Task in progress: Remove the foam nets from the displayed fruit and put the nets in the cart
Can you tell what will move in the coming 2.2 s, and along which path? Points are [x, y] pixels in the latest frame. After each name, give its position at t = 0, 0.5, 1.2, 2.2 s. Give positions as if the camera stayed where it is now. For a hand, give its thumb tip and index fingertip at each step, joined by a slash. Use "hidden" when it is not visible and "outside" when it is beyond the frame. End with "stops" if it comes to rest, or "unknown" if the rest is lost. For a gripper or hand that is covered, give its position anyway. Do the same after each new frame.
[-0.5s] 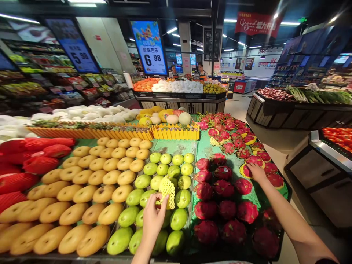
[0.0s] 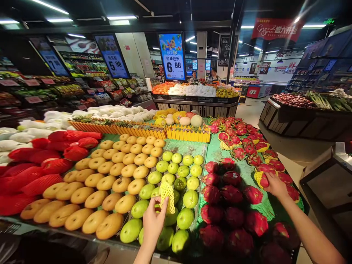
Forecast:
yellow foam net: [167, 197] [216, 203] [196, 185] [150, 193]
red dragon fruit: [266, 180] [241, 206] [236, 209] [268, 212]
yellow foam net: [259, 179] [231, 200] [214, 199] [165, 197]
left hand: [168, 197]/[162, 204] [219, 203]/[218, 198] [197, 187]/[195, 198] [153, 195]/[149, 203]
right hand: [265, 186]/[263, 173] [232, 211]/[234, 190] [235, 213]/[235, 195] [275, 219]/[262, 206]

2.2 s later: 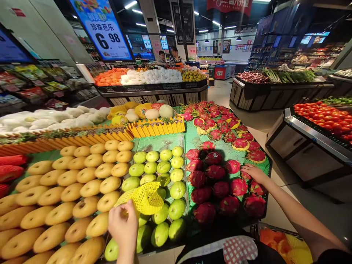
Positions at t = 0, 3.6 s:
red dragon fruit: [246, 175] [266, 181]
yellow foam net: [147, 198] outside
left hand: [131, 202]/[129, 211] [241, 215]/[240, 213]
right hand: [251, 177]/[240, 172] outside

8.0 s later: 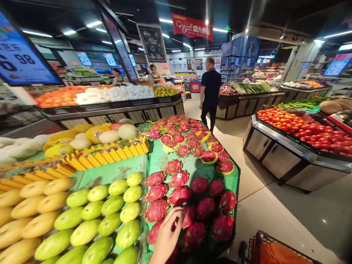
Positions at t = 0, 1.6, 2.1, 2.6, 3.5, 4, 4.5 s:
red dragon fruit: [225, 166] [225, 166] [225, 166] [225, 166] [231, 169] [211, 212] [216, 188]
yellow foam net: [225, 172] [225, 172] [225, 172] [225, 172] [224, 169] [198, 215] [138, 213]
left hand: [182, 217]/[185, 218] [172, 216]/[175, 219] [164, 229]/[168, 230] [152, 225]/[156, 225] [155, 222]/[159, 225] [195, 236]/[191, 217] [140, 216]/[139, 220]

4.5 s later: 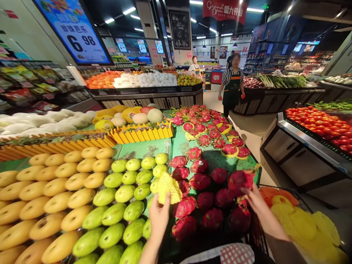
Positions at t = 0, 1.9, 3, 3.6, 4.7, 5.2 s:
red dragon fruit: [240, 183] [251, 173] stops
yellow foam net: [168, 188] [317, 210] hidden hidden hidden hidden
red dragon fruit: [229, 150] [229, 150] [229, 150] [229, 150] [232, 164] [218, 187]
yellow foam net: [230, 155] [230, 155] [230, 155] [230, 155] [224, 166] [207, 184]
left hand: [171, 192]/[169, 194] [209, 211]/[212, 207] [208, 204]/[210, 205] [201, 206]/[204, 206] [202, 200]/[204, 198] [202, 197]/[203, 196]
right hand: [240, 185]/[239, 177] [329, 219]/[343, 221] unknown

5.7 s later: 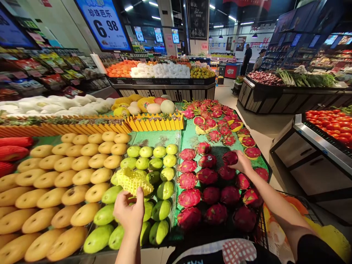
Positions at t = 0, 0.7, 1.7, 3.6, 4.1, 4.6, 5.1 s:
yellow foam net: [252, 158] [252, 158] [252, 158] [252, 158] [252, 158] [252, 158] [246, 154]
right hand: [229, 166]/[231, 153] [226, 163]/[223, 152] [224, 164]/[226, 154] unknown

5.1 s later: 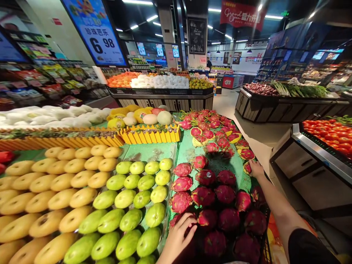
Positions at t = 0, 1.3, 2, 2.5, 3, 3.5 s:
red dragon fruit: [249, 167] [247, 187] [213, 163] [212, 165] [217, 167] [217, 167]
yellow foam net: [246, 169] [159, 208] [140, 223] [156, 213] [219, 255] outside
left hand: [196, 225]/[198, 226] [162, 215]/[159, 218] [143, 233]/[140, 237] [161, 223]/[157, 230] [205, 254]/[209, 248] outside
right hand: [250, 173]/[249, 163] [240, 194]/[248, 180] [217, 171]/[213, 158] [214, 173]/[208, 163] [216, 263]/[215, 247] outside

